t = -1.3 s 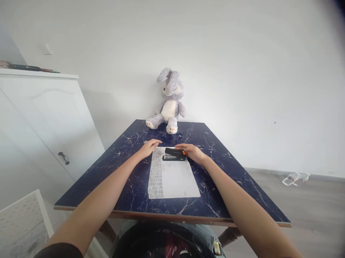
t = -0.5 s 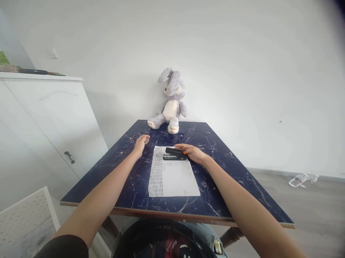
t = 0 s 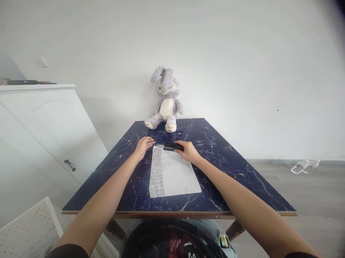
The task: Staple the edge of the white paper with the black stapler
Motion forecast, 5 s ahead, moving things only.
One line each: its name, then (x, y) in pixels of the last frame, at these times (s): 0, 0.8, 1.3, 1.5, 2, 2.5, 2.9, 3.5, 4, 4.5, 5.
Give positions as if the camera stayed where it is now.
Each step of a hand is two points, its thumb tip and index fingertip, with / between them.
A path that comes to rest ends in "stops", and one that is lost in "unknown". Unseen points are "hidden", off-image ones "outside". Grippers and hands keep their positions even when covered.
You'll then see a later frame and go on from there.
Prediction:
black stapler: (174, 147) (173, 145) (171, 155) (171, 154) (172, 155) (172, 155) (170, 154) (174, 152) stops
left hand: (149, 136)/(152, 139) (151, 136)/(150, 136) (170, 146)/(166, 145) (166, 144)/(164, 143) (150, 145)/(149, 144) (150, 138)/(151, 137) (157, 140)/(157, 140) (161, 144)/(161, 139) (164, 154)/(165, 151) (163, 154)/(164, 152) (165, 157)/(167, 149)
right hand: (176, 150)/(173, 145) (175, 149)/(174, 145) (169, 150)/(166, 144) (175, 143)/(171, 142) (199, 140)/(199, 140) (196, 139)/(193, 136) (170, 158)/(165, 148) (175, 156)/(170, 147) stops

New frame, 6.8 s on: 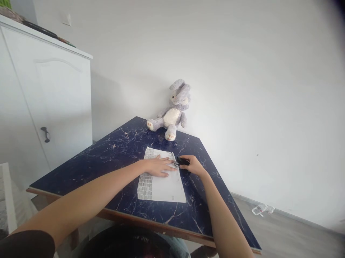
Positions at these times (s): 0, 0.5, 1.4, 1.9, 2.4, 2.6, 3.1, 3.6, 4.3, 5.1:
black stapler: (183, 163) (184, 166) (181, 163) (187, 157) (170, 170) (193, 182) (199, 185) (157, 163) (159, 163) (167, 163)
white paper with printed pattern: (161, 177) (161, 177) (161, 177) (161, 177) (173, 184) (197, 198) (201, 199) (152, 176) (156, 176) (167, 176)
left hand: (169, 176)/(178, 170) (169, 177)/(177, 171) (168, 177)/(176, 171) (169, 151)/(168, 156) (156, 141)/(154, 149) (157, 141)/(155, 150) (141, 132)/(142, 138) (117, 125)/(115, 131) (123, 125)/(118, 132) (158, 154)/(158, 153)
right hand: (181, 166)/(178, 161) (191, 148)/(185, 147) (176, 158)/(177, 162) (185, 157)/(186, 158) (171, 174)/(172, 172) (191, 183)/(192, 179) (185, 165)/(186, 159) (154, 148)/(159, 145) (155, 158)/(149, 149) (171, 168)/(168, 160)

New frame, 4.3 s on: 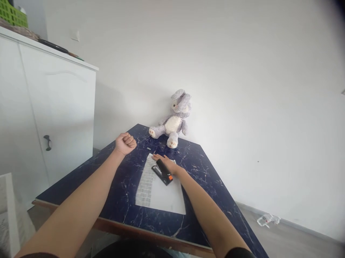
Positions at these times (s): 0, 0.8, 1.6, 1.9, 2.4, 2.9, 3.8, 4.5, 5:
black stapler: (163, 172) (171, 171) (176, 171) (175, 166) (173, 163) (174, 172) stops
white paper with printed pattern: (160, 185) (171, 186) stops
left hand: (128, 134)/(123, 141) (161, 162)/(162, 161) (163, 155)/(162, 160) (163, 152)/(162, 157) (165, 155)/(162, 157) (176, 165)/(172, 169) (149, 155)/(150, 155) (160, 148)/(160, 150) (163, 161)/(164, 160)
right hand: (158, 167)/(153, 158) (175, 177)/(172, 169) (185, 171)/(179, 165) (178, 170)/(176, 165) (181, 167)/(176, 162) (173, 171)/(172, 162) (199, 167)/(198, 164) (189, 168)/(186, 167) (186, 167)/(182, 166)

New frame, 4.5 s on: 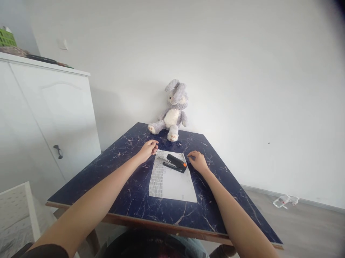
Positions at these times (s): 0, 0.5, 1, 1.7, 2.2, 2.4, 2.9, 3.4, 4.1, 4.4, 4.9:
black stapler: (175, 163) (175, 163) (173, 164) (173, 162) (174, 160) (189, 154) (192, 162) (187, 162) (183, 163) stops
left hand: (156, 143)/(157, 145) (161, 155)/(162, 154) (163, 161)/(166, 163) (158, 160)/(160, 158) (167, 160)/(169, 156) (171, 160)/(173, 155) (175, 174)/(180, 169) (179, 176)/(184, 169) stops
right hand: (189, 158)/(186, 158) (185, 158)/(181, 158) (186, 160)/(179, 159) (173, 165)/(172, 159) (174, 162)/(174, 157) (189, 155)/(188, 151) (192, 164)/(190, 160) (185, 164)/(185, 161) (183, 154)/(183, 163) stops

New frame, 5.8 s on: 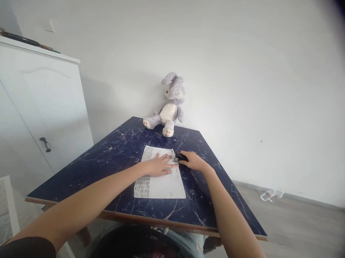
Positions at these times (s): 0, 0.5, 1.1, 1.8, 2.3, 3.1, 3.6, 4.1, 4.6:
black stapler: (181, 158) (173, 158) (197, 173) (180, 171) (144, 162) (178, 166) (175, 163) (175, 163) (164, 154)
white paper with printed pattern: (159, 174) (159, 174) (190, 184) (175, 183) (133, 177) (169, 175) stops
left hand: (172, 173)/(178, 166) (160, 140)/(159, 150) (156, 143)/(154, 153) (129, 127)/(121, 136) (113, 124)/(109, 135) (160, 151)/(152, 157) (158, 155)/(156, 158) (159, 152)/(158, 156) (162, 147)/(160, 148)
right hand: (180, 162)/(179, 158) (172, 157)/(175, 157) (195, 169)/(196, 170) (167, 153)/(168, 147) (135, 146)/(133, 141) (173, 149)/(170, 148) (176, 164)/(172, 159) (178, 167)/(173, 161) (169, 157)/(160, 152)

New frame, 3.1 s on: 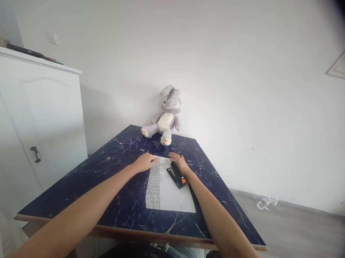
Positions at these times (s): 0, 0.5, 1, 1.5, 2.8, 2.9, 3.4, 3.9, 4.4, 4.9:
black stapler: (176, 175) (173, 172) (174, 172) (162, 162) (170, 169) (170, 169) (167, 168) stops
left hand: (159, 160)/(151, 166) (157, 164)/(155, 167) (158, 161)/(157, 165) (161, 156)/(160, 157) (143, 156)/(145, 156) (148, 155)/(150, 154) (160, 159)/(164, 159) (159, 167)/(161, 166) stops
right hand: (171, 157)/(168, 157) (176, 173)/(171, 168) (178, 176)/(173, 170) (168, 167)/(160, 161) (193, 159)/(190, 157) (192, 157)/(189, 156) (167, 172)/(164, 161) stops

